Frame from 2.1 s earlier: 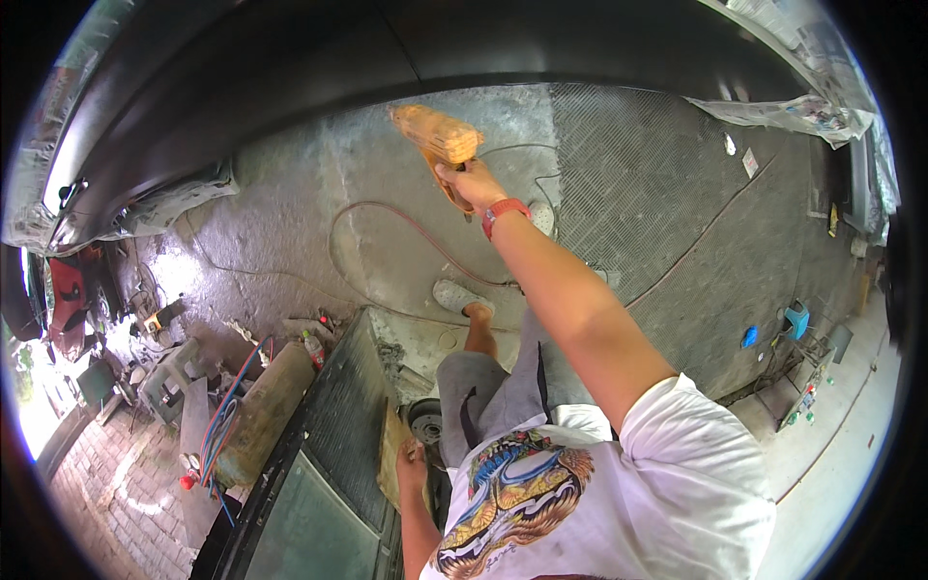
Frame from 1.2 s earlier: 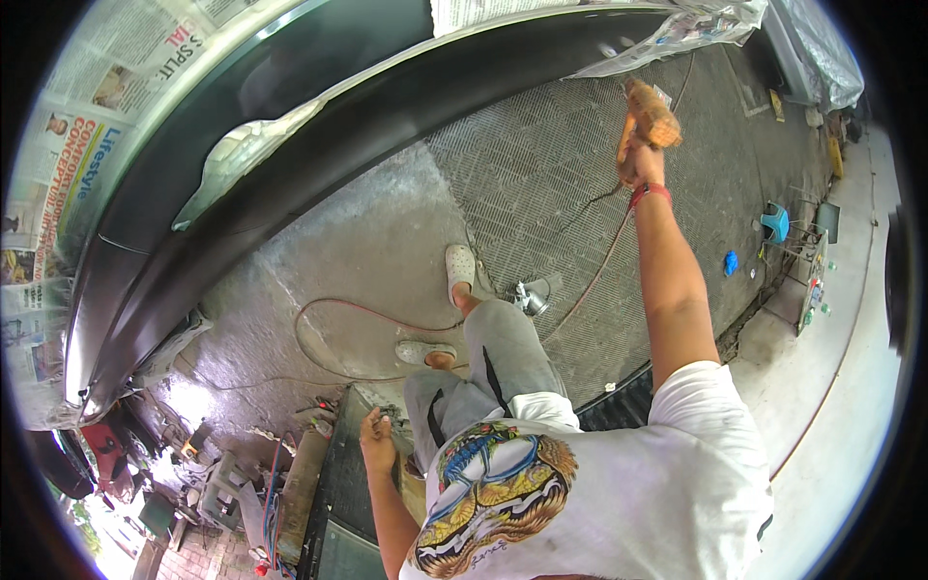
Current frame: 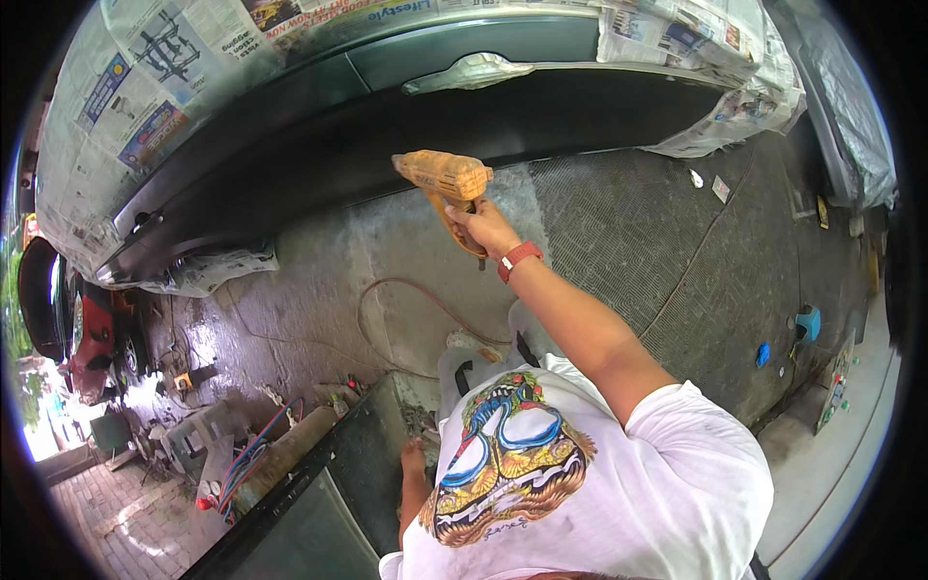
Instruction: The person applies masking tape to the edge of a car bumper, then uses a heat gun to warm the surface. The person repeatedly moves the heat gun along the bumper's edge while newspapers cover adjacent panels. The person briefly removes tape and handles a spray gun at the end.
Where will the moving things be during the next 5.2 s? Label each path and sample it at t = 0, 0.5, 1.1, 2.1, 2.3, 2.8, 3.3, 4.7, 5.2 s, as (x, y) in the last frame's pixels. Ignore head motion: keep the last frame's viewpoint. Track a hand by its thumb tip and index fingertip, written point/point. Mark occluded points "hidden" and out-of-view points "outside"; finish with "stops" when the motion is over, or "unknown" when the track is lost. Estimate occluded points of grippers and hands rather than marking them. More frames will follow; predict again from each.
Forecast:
orange heat gun: (445, 177) (649, 145) (755, 136) (436, 142) (440, 104) (631, 69) (348, 92) (130, 261) (118, 268)
black power cord: (560, 233) (566, 235) (680, 186) (499, 264) (443, 263) (544, 242) (420, 266) (378, 299) (410, 316)
left hand: (420, 438)/(422, 441) (414, 382)/(417, 387) (440, 358)/(433, 357) (421, 388)/(419, 387) (423, 418)/(423, 417) (384, 397)/(385, 398) (345, 205)/(335, 175) (139, 258)/(143, 259) (122, 268)/(130, 268)
right hand: (451, 209)/(454, 206) (635, 165)/(634, 167) (739, 138)/(740, 142) (444, 182)/(447, 183) (445, 143)/(453, 144) (596, 84)/(606, 90) (356, 155)/(357, 123) (430, 307)/(435, 304) (426, 315)/(431, 314)

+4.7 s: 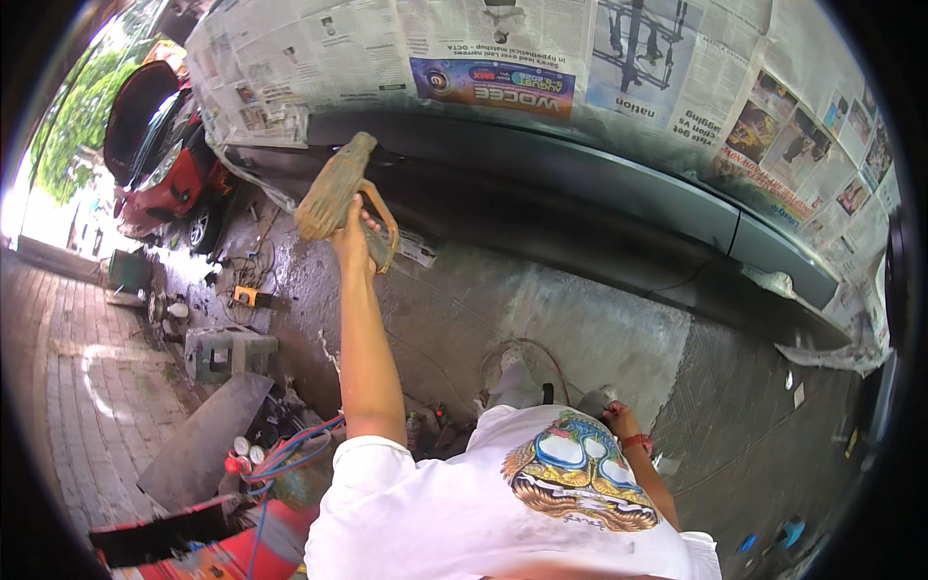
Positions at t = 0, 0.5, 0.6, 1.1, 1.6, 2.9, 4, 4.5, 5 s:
orange heat gun: (336, 191) (329, 198) (335, 189) (565, 249) (680, 356) (277, 209) (543, 215) (597, 209) (292, 172)
black power cord: (558, 380) (576, 409) (584, 410) (658, 419) (611, 483) (592, 500) (593, 419) (597, 412) (514, 364)
left hand: (357, 199)/(357, 202) (337, 201)/(346, 208) (346, 199)/(357, 205) (560, 268)/(560, 274) (671, 386)/(661, 378) (296, 216)/(309, 217) (556, 261)/(546, 243) (608, 254)/(597, 241) (309, 191)/(307, 188)
right hand: (604, 413)/(607, 412) (592, 415)/(593, 414) (604, 411)/(603, 410) (702, 434)/(702, 432) (730, 517)/(734, 520) (668, 563)/(666, 563) (637, 405)/(632, 407) (641, 411)/(636, 413) (609, 375)/(604, 378)

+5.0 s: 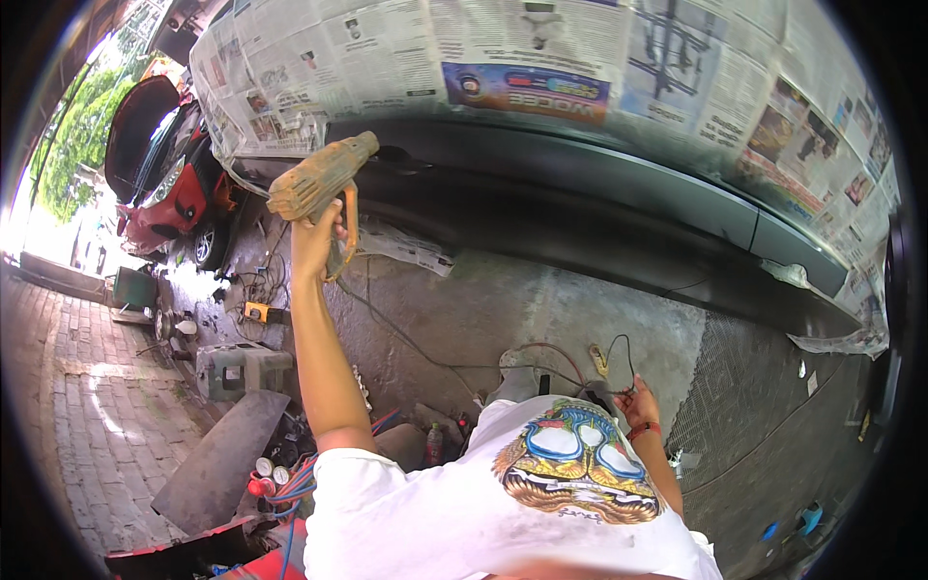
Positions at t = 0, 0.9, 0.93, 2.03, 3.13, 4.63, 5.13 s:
orange heat gun: (320, 181) (453, 255) (477, 258) (513, 283) (450, 289) (420, 287) (418, 289)
black power cord: (544, 370) (614, 409) (618, 410) (618, 396) (631, 401) (607, 388) (599, 390)
left hand: (340, 202)/(336, 199) (469, 288)/(443, 270) (497, 297)/(469, 277) (526, 316)/(508, 297) (467, 310)/(446, 300) (441, 301)/(424, 302) (436, 299)/(424, 299)
right hand: (637, 375)/(632, 378) (673, 412)/(662, 416) (676, 416)/(665, 420) (670, 417)/(661, 422) (622, 490)/(637, 448) (661, 435)/(667, 430) (653, 438)/(659, 435)

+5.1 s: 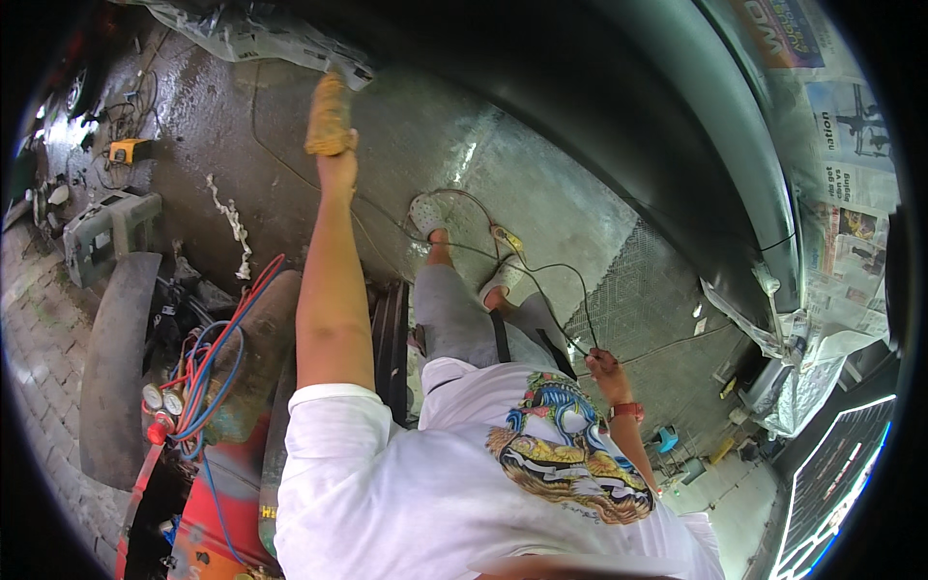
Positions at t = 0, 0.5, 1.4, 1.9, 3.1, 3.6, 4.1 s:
orange heat gun: (329, 115) (562, 220) (389, 126) (499, 179) (361, 125) (521, 195) (604, 254)
black power cord: (536, 283) (573, 339) (537, 301) (554, 308) (529, 275) (572, 300) (584, 311)
left hand: (354, 132)/(334, 128) (551, 241)/(547, 221) (400, 142)/(388, 136) (496, 201)/(487, 190) (382, 141)/(362, 139) (522, 219)/(512, 204) (592, 275)/(580, 253)
right hand: (589, 359)/(592, 353) (609, 381)/(608, 377) (579, 349)/(577, 348) (589, 359)/(586, 357) (585, 342)/(580, 338) (602, 361)/(595, 357) (603, 362)/(591, 361)

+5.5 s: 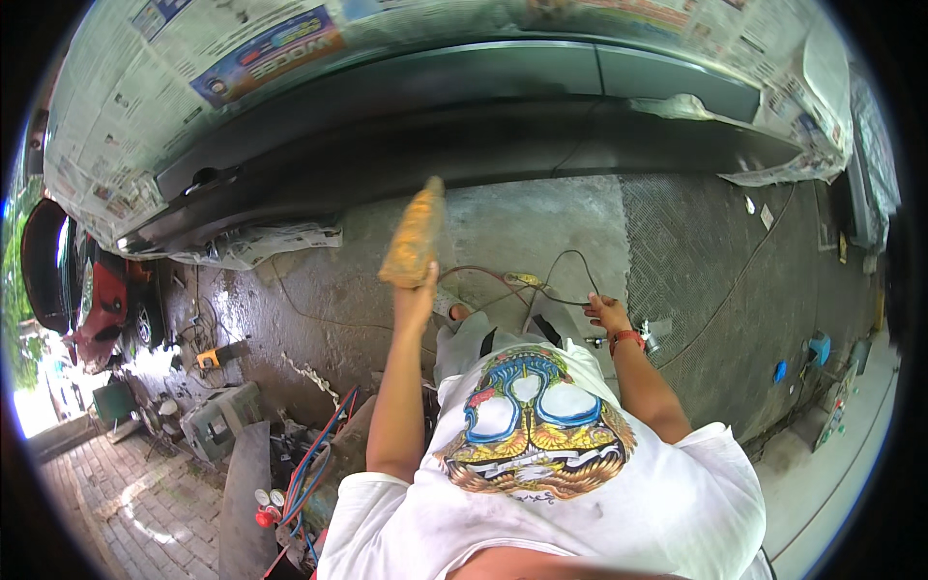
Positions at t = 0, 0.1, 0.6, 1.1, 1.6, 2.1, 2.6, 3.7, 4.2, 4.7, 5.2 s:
orange heat gun: (415, 236) (466, 229) (454, 206) (222, 270) (199, 254) (490, 190) (348, 160) (216, 185) (564, 122) (241, 160) (144, 266)
black power cord: (544, 291) (555, 293) (550, 269) (456, 283) (461, 268) (549, 288) (512, 254) (487, 281) (537, 256) (495, 265) (457, 270)
left hand: (433, 263)/(418, 253) (484, 258)/(467, 247) (468, 239)/(455, 229) (242, 278)/(243, 279) (220, 269)/(214, 268) (507, 230)/(494, 210) (373, 197)/(363, 183) (237, 207)/(228, 191) (571, 171)/(549, 142) (268, 193)/(267, 173) (160, 262)/(160, 262)
right hand: (590, 293)/(589, 300) (599, 294)/(597, 300) (606, 294)/(603, 300) (547, 273)/(548, 280) (542, 276)/(543, 283) (593, 287)/(591, 295) (591, 285)/(589, 292) (550, 270)/(550, 277) (598, 274)/(594, 282) (576, 267)/(576, 275) (531, 264)/(534, 271)

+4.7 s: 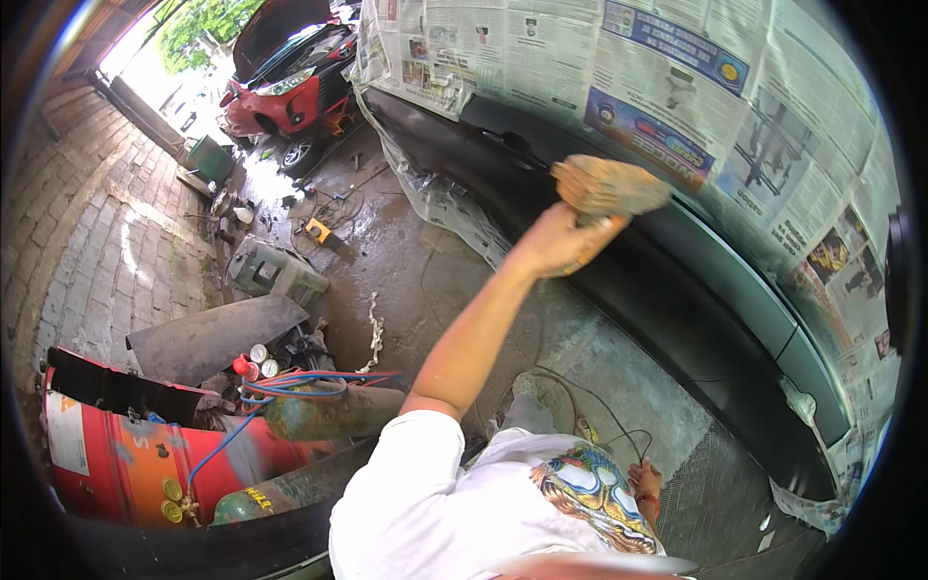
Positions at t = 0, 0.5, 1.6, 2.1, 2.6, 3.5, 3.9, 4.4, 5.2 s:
orange heat gun: (609, 188) (415, 134) (701, 406) (561, 306) (439, 238) (638, 422) (577, 363) (482, 278) (667, 432)
black power cord: (602, 405) (578, 383) (641, 470) (611, 454) (579, 420) (625, 472) (607, 452) (585, 420) (643, 480)
left hand: (609, 228)/(608, 213) (432, 148)/(426, 147) (685, 430)/(685, 417) (561, 331)/(549, 317) (453, 251)/(451, 253) (626, 437)/(620, 420) (574, 379)/(563, 370) (496, 291)/(482, 294) (645, 445)/(644, 428)
right hand: (648, 456)/(639, 461) (627, 427)/(621, 432) (644, 504)/(636, 507) (628, 482)/(623, 487) (593, 452)/(596, 455) (636, 514)/(631, 517) (629, 494)/(625, 499) (613, 450)/(611, 456) (654, 505)/(650, 504)

